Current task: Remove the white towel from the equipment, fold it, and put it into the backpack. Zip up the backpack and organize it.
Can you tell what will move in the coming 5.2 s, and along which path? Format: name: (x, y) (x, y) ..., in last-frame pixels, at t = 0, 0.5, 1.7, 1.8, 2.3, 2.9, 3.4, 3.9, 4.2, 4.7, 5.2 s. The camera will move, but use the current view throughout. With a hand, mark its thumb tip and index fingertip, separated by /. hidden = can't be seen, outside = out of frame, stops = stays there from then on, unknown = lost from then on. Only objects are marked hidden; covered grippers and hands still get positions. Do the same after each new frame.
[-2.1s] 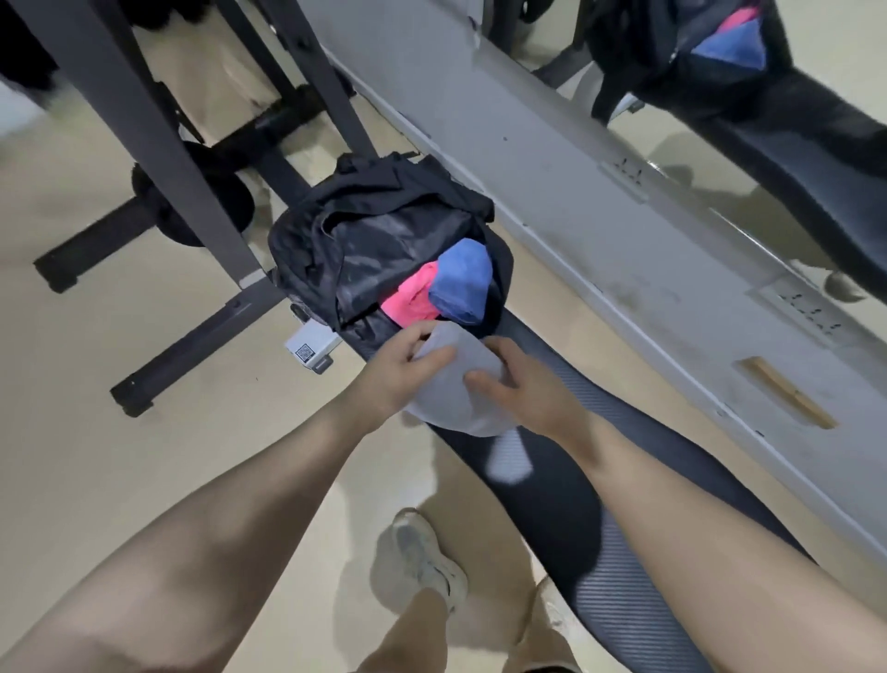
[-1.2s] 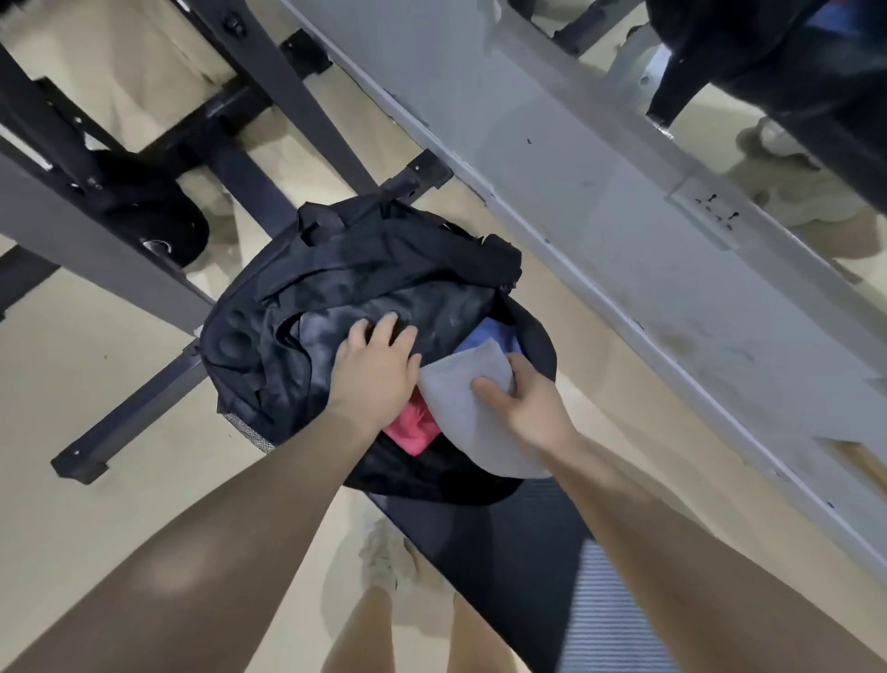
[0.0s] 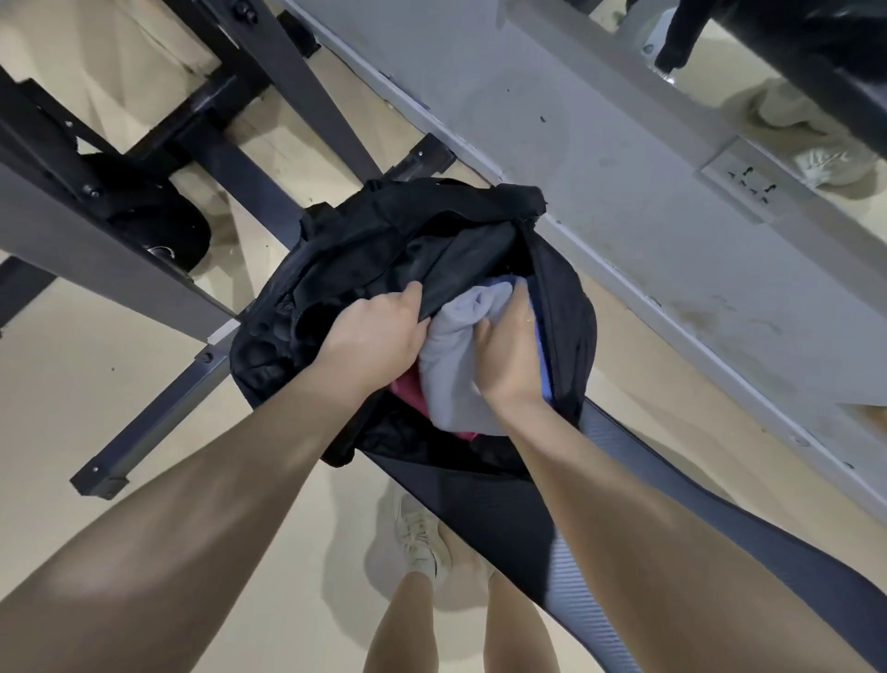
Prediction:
folded white towel: (459, 358) (495, 353) (487, 448) (487, 448) (487, 448) (487, 448) (487, 448) hidden hidden hidden hidden
black Adidas backpack: (409, 322) (408, 328) (412, 329) (412, 331) (407, 364) (414, 366) (429, 365) (450, 402) (443, 392) (454, 395) (436, 385)
left hand: (429, 306)/(415, 269) (440, 329)/(429, 286) (439, 388)/(436, 334) (442, 386)/(443, 331) (418, 455)/(461, 409) (517, 311)/(533, 259) (557, 294)/(530, 293) (621, 450)/(610, 459) (604, 480)/(572, 448) (618, 400)/(555, 361) (561, 380)/(535, 350)
right hand: (482, 311)/(510, 283) (453, 406)/(460, 356) (559, 390)/(580, 381) (577, 383)/(586, 393) (544, 464)/(549, 482) (558, 351)/(570, 352) (592, 355)/(591, 371) (636, 463)/(620, 442) (615, 482)/(602, 437) (610, 493)/(602, 414) (588, 405)/(570, 377)

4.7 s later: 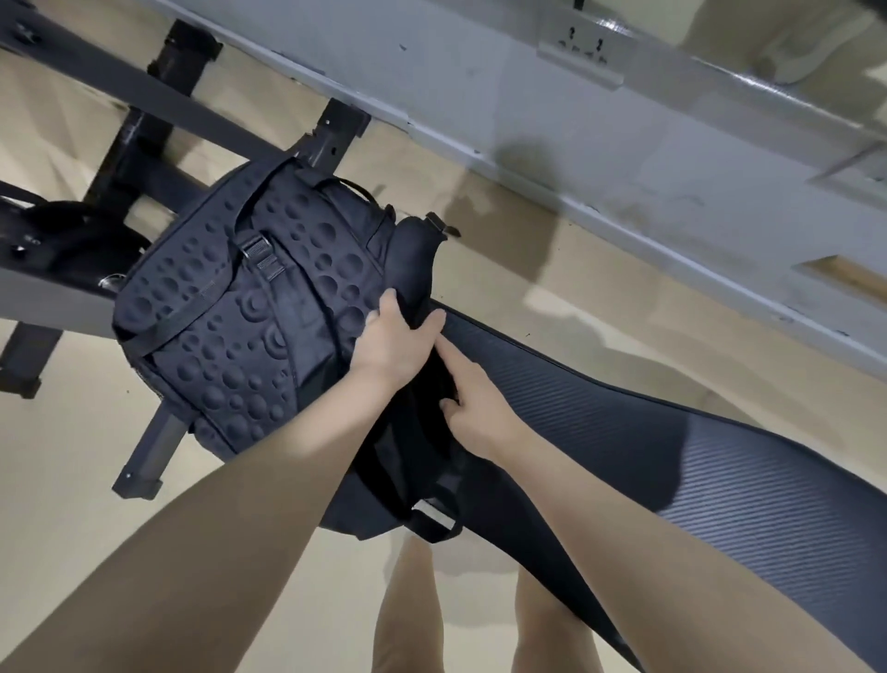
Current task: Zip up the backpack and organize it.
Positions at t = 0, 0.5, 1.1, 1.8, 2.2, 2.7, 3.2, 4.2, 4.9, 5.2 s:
black Adidas backpack: (294, 340) (294, 333) (274, 331) (300, 329) (300, 331) (296, 351) (301, 380) (319, 456) (311, 460) (304, 469)
left hand: (441, 310)/(391, 287) (397, 304)/(381, 282) (395, 293)/(380, 275) (452, 323)/(455, 339) (452, 331)/(465, 342) (405, 524)/(418, 468) (444, 518)/(439, 461) (451, 526)/(445, 456) (402, 466)/(419, 435) (401, 494)/(400, 458)
right hand: (447, 400)/(430, 327) (431, 323)/(419, 300) (464, 367)/(465, 362) (484, 370)/(494, 385) (478, 441)/(483, 464) (474, 442)/(477, 458) (478, 443)/(483, 463) (473, 454)/(472, 465) (412, 492)/(423, 492) (385, 490)/(395, 494)

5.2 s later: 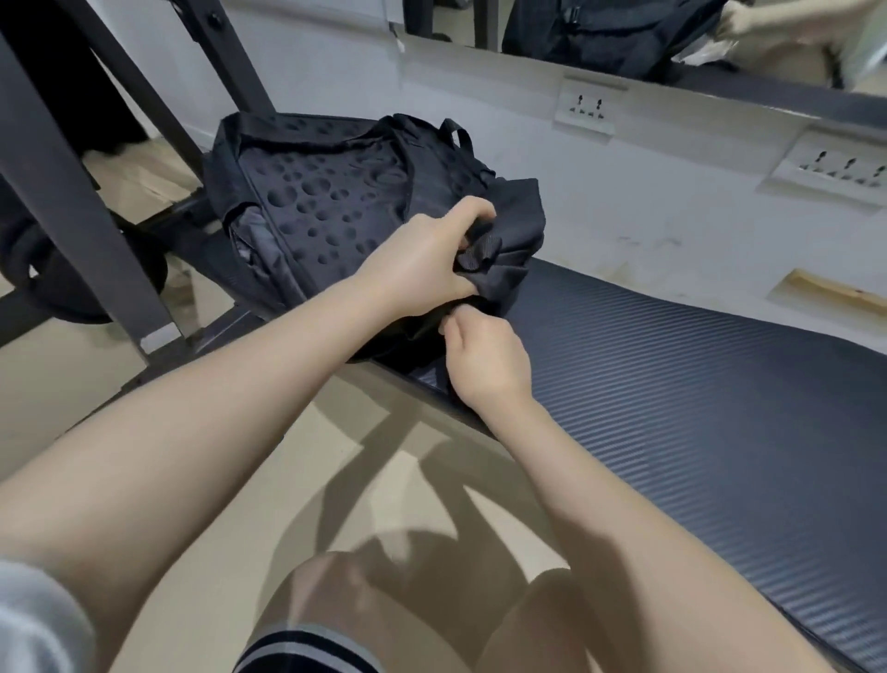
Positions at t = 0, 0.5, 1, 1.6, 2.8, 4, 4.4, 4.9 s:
black Adidas backpack: (374, 229) (373, 239) (382, 239) (381, 233) (374, 244) (356, 259) (356, 258) (345, 255)
left hand: (482, 281)/(497, 207) (368, 256)/(358, 251) (443, 230)/(428, 240) (426, 231)/(395, 248) (428, 323)/(418, 329) (383, 376)/(362, 404) (370, 373)/(365, 399) (286, 342)/(292, 359)
right hand: (449, 314)/(454, 339) (481, 343)/(466, 357) (475, 319)/(463, 332) (456, 323)/(454, 344) (442, 329)/(432, 322) (409, 303)/(449, 324) (423, 360)/(427, 334) (343, 334)/(377, 303)

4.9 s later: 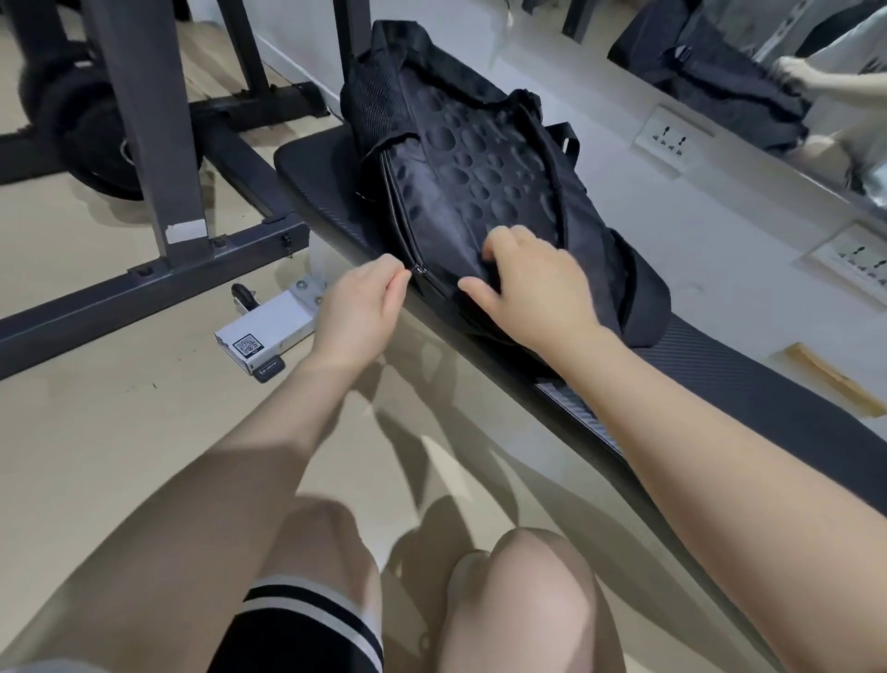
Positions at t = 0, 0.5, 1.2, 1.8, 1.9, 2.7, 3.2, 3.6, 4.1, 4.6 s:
black Adidas backpack: (485, 201) (491, 201) (498, 206) (517, 155) (515, 151) outside (465, 45) (465, 133) (448, 116) (464, 154)
left hand: (400, 266)/(388, 286) (364, 207)/(363, 226) (405, 222)/(392, 239) (419, 139)/(427, 149) (424, 125)/(438, 148) outside outside (383, 113)/(342, 102) (365, 113)/(354, 125) (470, 169)/(384, 153)
right hand: (460, 275)/(494, 256) (400, 222)/(398, 186) (371, 125)/(375, 125) (419, 192)/(458, 149) (417, 190)/(456, 158) outside (593, 100)/(569, 85) (520, 107)/(512, 142) (499, 95)/(503, 95) (466, 150)/(472, 142)

